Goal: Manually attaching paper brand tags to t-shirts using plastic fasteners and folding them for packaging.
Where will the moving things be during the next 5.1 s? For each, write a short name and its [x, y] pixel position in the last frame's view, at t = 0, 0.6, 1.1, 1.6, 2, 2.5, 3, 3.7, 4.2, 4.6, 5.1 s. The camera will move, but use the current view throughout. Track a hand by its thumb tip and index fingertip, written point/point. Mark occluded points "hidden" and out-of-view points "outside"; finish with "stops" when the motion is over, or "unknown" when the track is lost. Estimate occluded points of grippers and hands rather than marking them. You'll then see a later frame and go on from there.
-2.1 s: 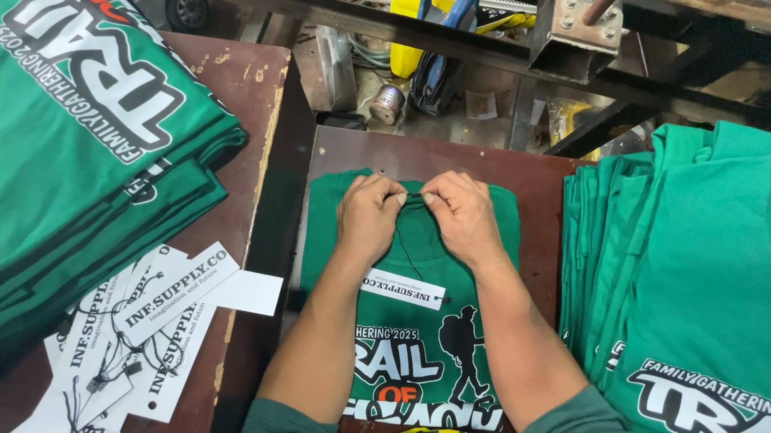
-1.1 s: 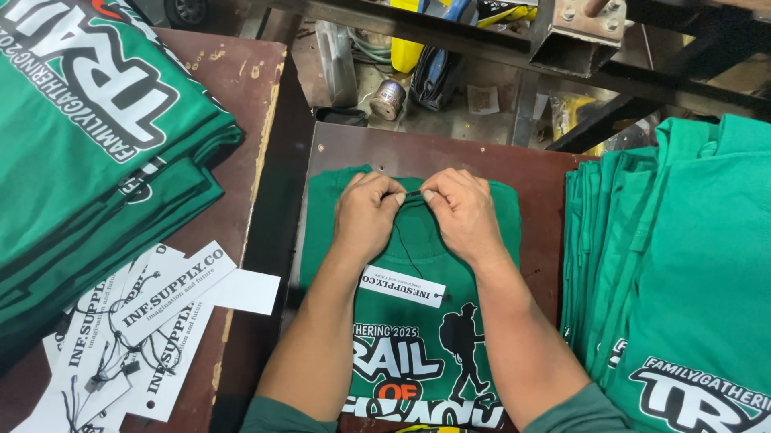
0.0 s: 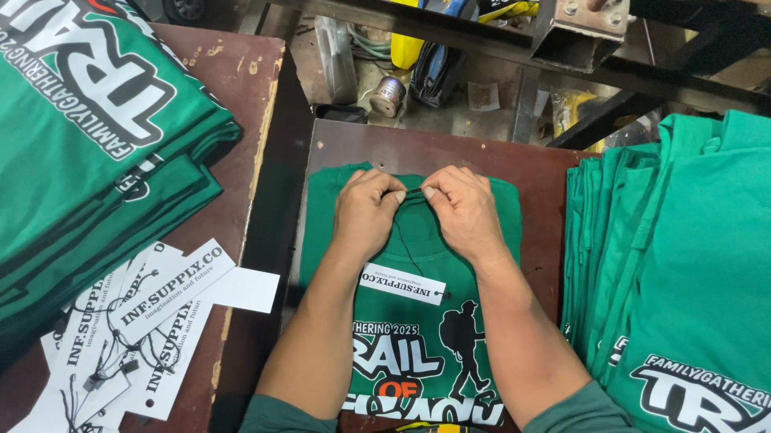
left hand: [403, 192]/[405, 194] [404, 193]/[404, 194] [401, 187]/[402, 190] [403, 188]/[400, 189] [403, 190]/[399, 193] [390, 178]/[388, 180] [398, 187]/[393, 187] [399, 185]/[394, 187] [398, 178]/[392, 179] [400, 181]/[396, 183] [406, 192]/[402, 190]
right hand: [425, 189]/[425, 197] [424, 190]/[423, 198] [422, 193]/[418, 192] [424, 194]/[426, 189] [426, 195]/[431, 188] [423, 195]/[417, 183] [422, 205]/[419, 184] [428, 199]/[431, 181] [432, 184]/[431, 171] [423, 191]/[423, 182] [423, 182]/[425, 186]

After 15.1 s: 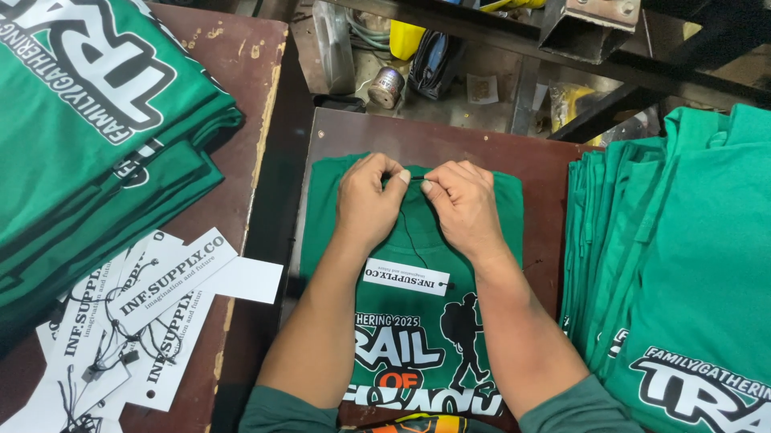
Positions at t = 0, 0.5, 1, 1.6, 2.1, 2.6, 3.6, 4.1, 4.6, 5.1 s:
left hand: [403, 176]/[399, 179] [406, 175]/[403, 182] [405, 174]/[403, 180] [406, 179]/[403, 183] [413, 178]/[410, 184] [416, 181]/[418, 181] [417, 192]/[415, 189] [417, 185]/[412, 185] [405, 181]/[406, 181] [412, 180]/[412, 182]
right hand: [424, 180]/[427, 191] [423, 179]/[426, 191] [425, 180]/[429, 193] [424, 181]/[427, 196] [424, 181]/[430, 197] [428, 178]/[431, 197] [457, 158]/[443, 165] [425, 190]/[421, 181] [426, 185]/[425, 187] [426, 183]/[425, 187]

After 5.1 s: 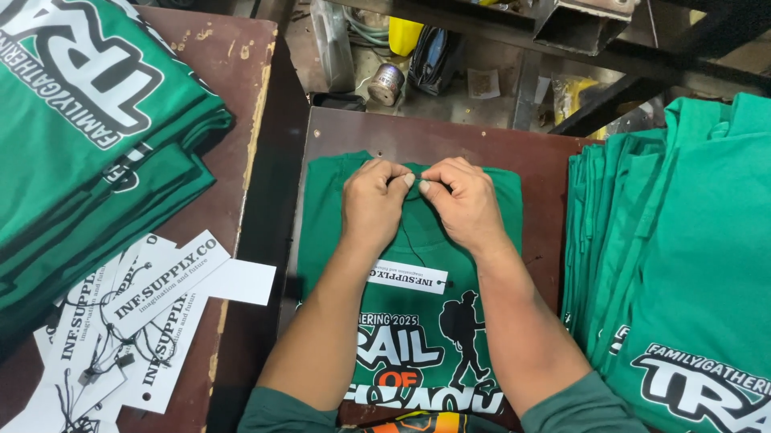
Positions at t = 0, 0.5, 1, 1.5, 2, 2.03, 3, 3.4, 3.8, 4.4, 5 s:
right hand: [421, 181]/[421, 184] [422, 180]/[422, 183] [420, 179]/[419, 185] [422, 179]/[421, 183] [418, 182]/[418, 188] [419, 181]/[419, 186] [422, 177]/[422, 181] [421, 180]/[421, 185] [441, 166]/[432, 164] [432, 179]/[426, 172] [424, 182]/[423, 184]

